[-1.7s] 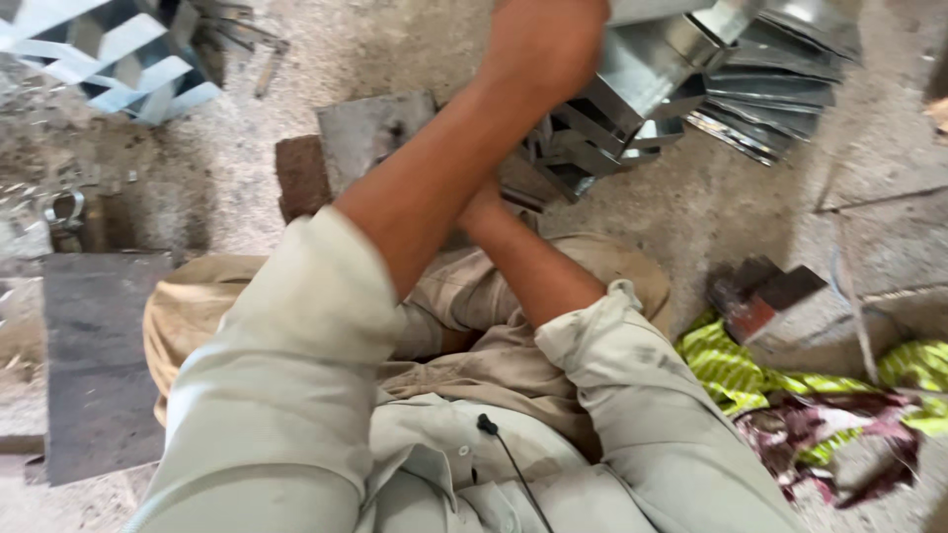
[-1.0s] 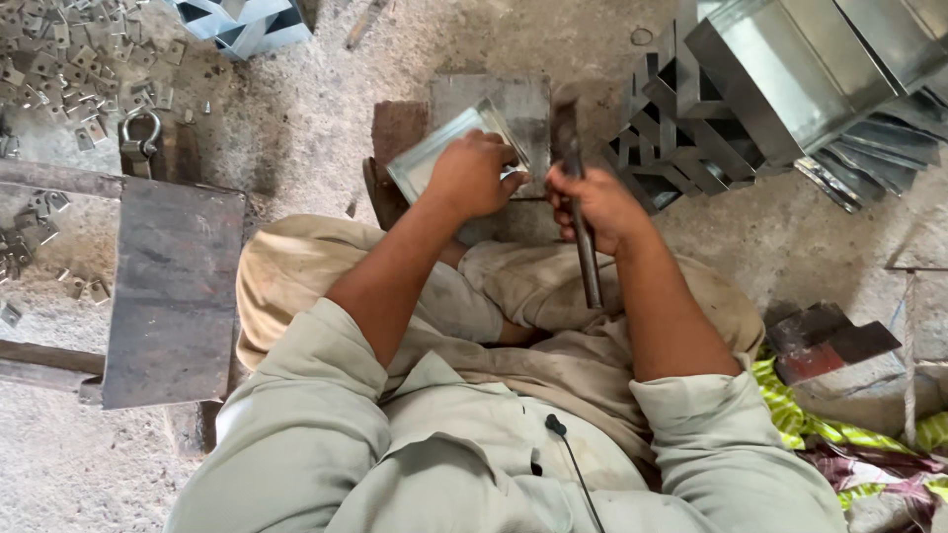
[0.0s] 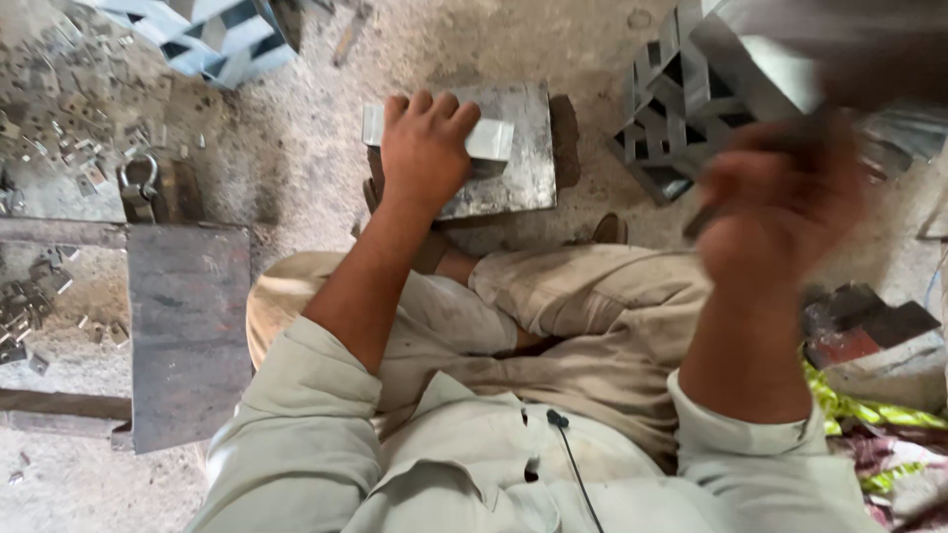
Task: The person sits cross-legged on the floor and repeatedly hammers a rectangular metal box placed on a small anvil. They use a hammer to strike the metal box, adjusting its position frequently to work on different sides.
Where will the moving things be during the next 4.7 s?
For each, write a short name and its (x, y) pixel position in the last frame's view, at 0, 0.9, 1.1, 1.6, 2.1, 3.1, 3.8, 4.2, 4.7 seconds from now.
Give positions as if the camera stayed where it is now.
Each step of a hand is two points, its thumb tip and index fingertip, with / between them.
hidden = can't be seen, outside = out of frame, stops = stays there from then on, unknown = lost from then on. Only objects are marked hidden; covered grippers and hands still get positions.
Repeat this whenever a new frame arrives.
hammer: (829, 104) (581, 133) (673, 101) (683, 94) (574, 45) (569, 93) (572, 159) (575, 170) (575, 154)
rectangular sheet-metal box: (440, 144) (446, 145) (447, 145) (512, 131) (533, 122) (523, 130) (439, 156) (456, 158) (472, 139)
left hand: (459, 129)/(466, 123) (468, 128)/(476, 124) (468, 130)/(474, 126) (464, 144)/(464, 108) (484, 127)/(478, 102) (478, 129)/(469, 100) (461, 144)/(473, 133) (480, 137)/(466, 92) (485, 206)/(441, 73)
right hand: (727, 156)/(741, 130) (587, 162)/(599, 130) (622, 154)/(643, 115) (672, 150)/(706, 107) (584, 99)/(596, 94) (565, 148)/(592, 100) (573, 186)/(587, 159) (566, 183)/(564, 175) (571, 176)/(579, 155)

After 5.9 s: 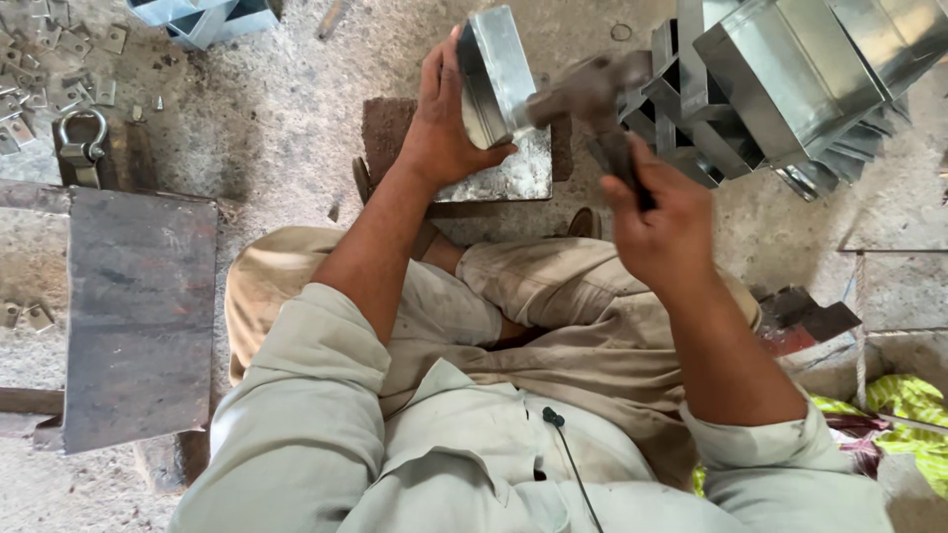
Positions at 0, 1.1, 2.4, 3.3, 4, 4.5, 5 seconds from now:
hammer: (610, 136) (642, 113) (596, 148) (898, 240) (702, 124) (587, 144) (843, 66)
rectangular sheet-metal box: (493, 78) (474, 110) (462, 136) (458, 129) (460, 136) (459, 134) (540, 120)
left hand: (511, 150)/(448, 33) (472, 166)/(463, 56) (446, 159)/(451, 69) (481, 118)/(486, 113) (483, 121)/(488, 118) (480, 125)/(486, 118) (491, 116)/(487, 93)
right hand: (612, 182)/(634, 143) (610, 157)/(638, 116) (585, 166)/(583, 166) (917, 244)/(912, 245) (677, 159)/(697, 134) (584, 168)/(596, 133) (761, 128)/(781, 77)

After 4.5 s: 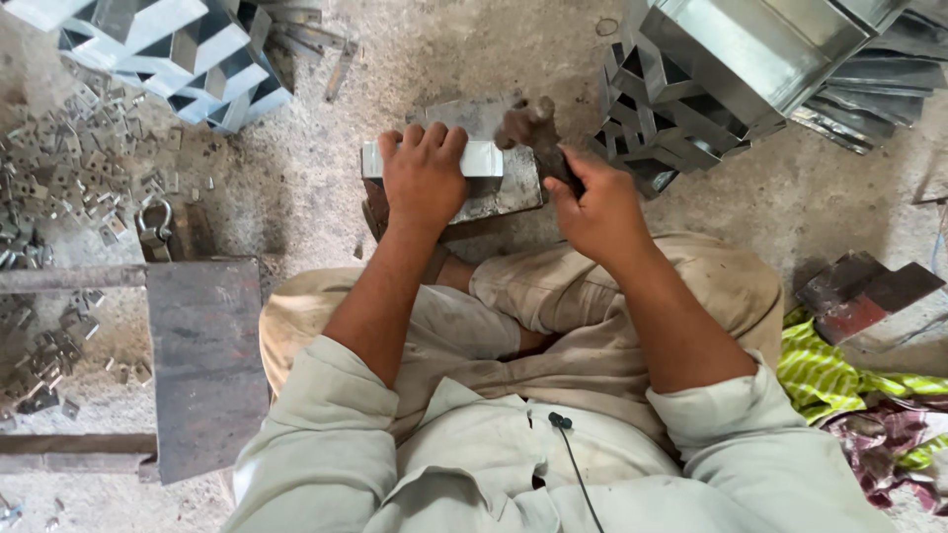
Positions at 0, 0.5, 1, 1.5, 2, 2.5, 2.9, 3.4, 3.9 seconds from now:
hammer: (550, 155) (722, 53) (498, 89) (681, 89) (552, 136) (570, 133) (610, 136) (535, 125) (534, 145)
rectangular sheet-metal box: (434, 166) (515, 138) (507, 138) (458, 140) (448, 140) (446, 142) (445, 168) stops
left hand: (452, 154)/(457, 147) (469, 142)/(461, 121) (469, 140)/(463, 126) (421, 124)/(417, 100) (420, 123)/(421, 101) (418, 123)/(416, 103) (419, 144)/(405, 139) stops
right hand: (549, 179)/(557, 144) (659, 125)/(674, 71) (488, 133)/(495, 88) (664, 130)/(678, 98) (593, 160)/(606, 142) (570, 160)/(580, 124) (595, 164)/(615, 138) (530, 157)/(539, 129) (525, 164)/(534, 148)

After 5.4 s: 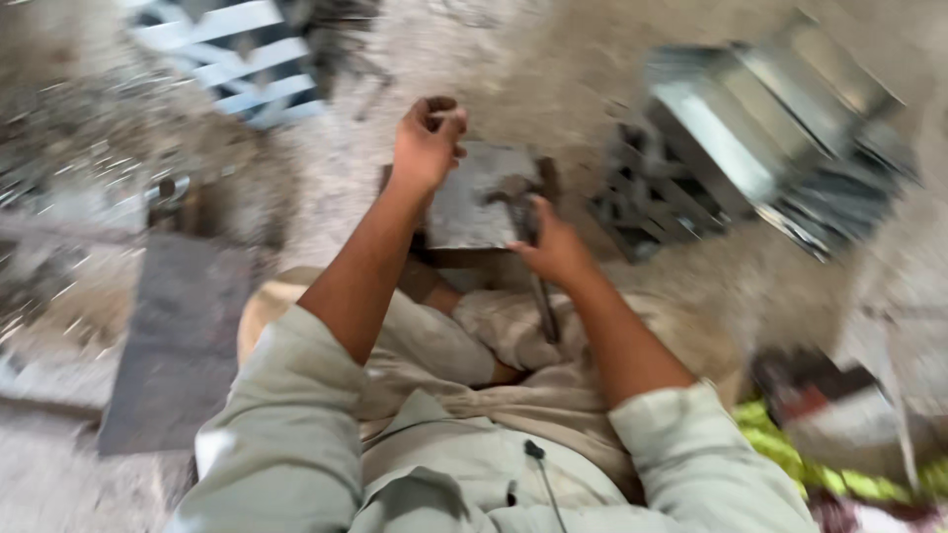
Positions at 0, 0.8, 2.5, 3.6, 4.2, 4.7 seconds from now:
hammer: (526, 230) (520, 223) (562, 168) (603, 178) (588, 182) (574, 221)
rectangular sheet-metal box: (741, 130) (482, 122) (446, 215) (481, 147) (475, 146) (475, 199)
left hand: (463, 107)/(452, 96) (485, 170)/(481, 171) (463, 189)/(408, 163) (499, 205)/(448, 114) (491, 202)/(438, 110) (452, 180)/(463, 164)
right hand: (511, 249)/(536, 197) (515, 238)/(523, 209) (550, 193)/(558, 178) (630, 225)/(632, 196) (576, 210)/(589, 177) (566, 242)/(570, 216)

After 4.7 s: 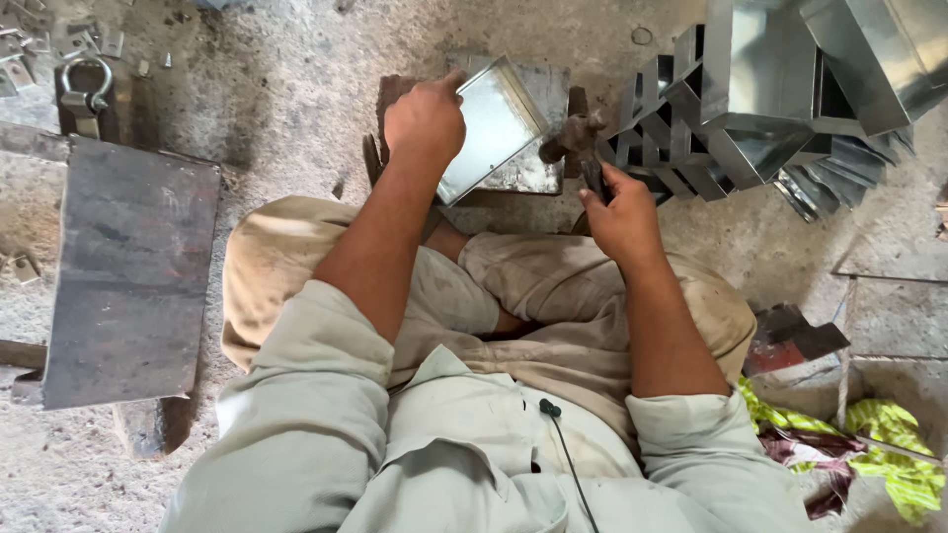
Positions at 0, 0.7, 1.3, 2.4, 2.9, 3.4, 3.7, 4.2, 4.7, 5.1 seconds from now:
hammer: (591, 166) (615, 107) (598, 121) (568, 58) (812, 95) (618, 127) (617, 127) (630, 122) (917, 255) (667, 123)
rectangular sheet-metal box: (481, 130) (459, 99) (455, 108) (522, 101) (470, 111) (481, 125) (471, 128) (452, 115) (470, 117) (477, 112)
left hand: (452, 103)/(464, 83) (470, 87)/(485, 77) (462, 97)/(487, 83) (482, 95)/(475, 81) (474, 98)/(496, 93) (457, 88)/(517, 33) (449, 148)/(373, 84) (498, 113)/(527, 84) (481, 111)/(496, 100) (489, 105)/(502, 99)
right hand: (581, 189)/(587, 159) (602, 138)/(614, 124) (585, 144)/(592, 120) (555, 96)/(576, 49) (753, 148)/(771, 107) (605, 150)/(619, 131) (603, 147)/(608, 130) (617, 145)/(626, 119) outside/(906, 237) (638, 159)/(663, 123)

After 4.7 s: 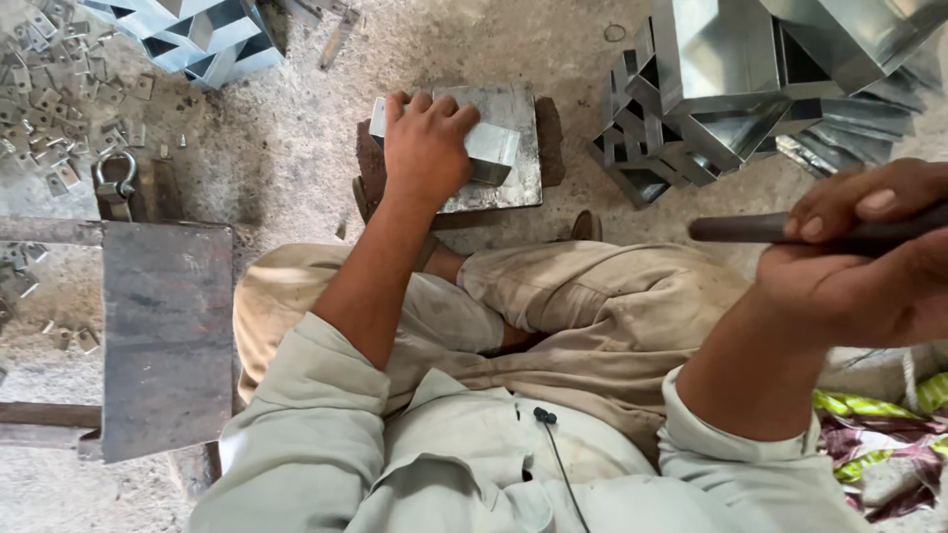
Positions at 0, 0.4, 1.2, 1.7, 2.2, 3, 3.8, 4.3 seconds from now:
hammer: (889, 230) (625, 125) (819, 167) (498, 83) (502, 107) (611, 121) (691, 134) (554, 137)
rectangular sheet-metal box: (447, 142) (452, 138) (517, 125) (518, 120) (508, 119) (444, 139) (467, 116) (448, 88)
left hand: (457, 136)/(470, 124) (463, 130)/(475, 122) (471, 133)/(464, 110) (477, 123)/(468, 96) (467, 123)/(459, 94) (460, 131)/(476, 117) (477, 187)/(412, 61) (484, 159)/(395, 55)
right hand: (929, 220)/(878, 212) (601, 163)/(622, 125) (891, 157)/(880, 136) (495, 134)/(504, 77) (507, 142)/(525, 91) (595, 150)/(610, 125) (674, 178)/(708, 146) (582, 176)/(591, 158)

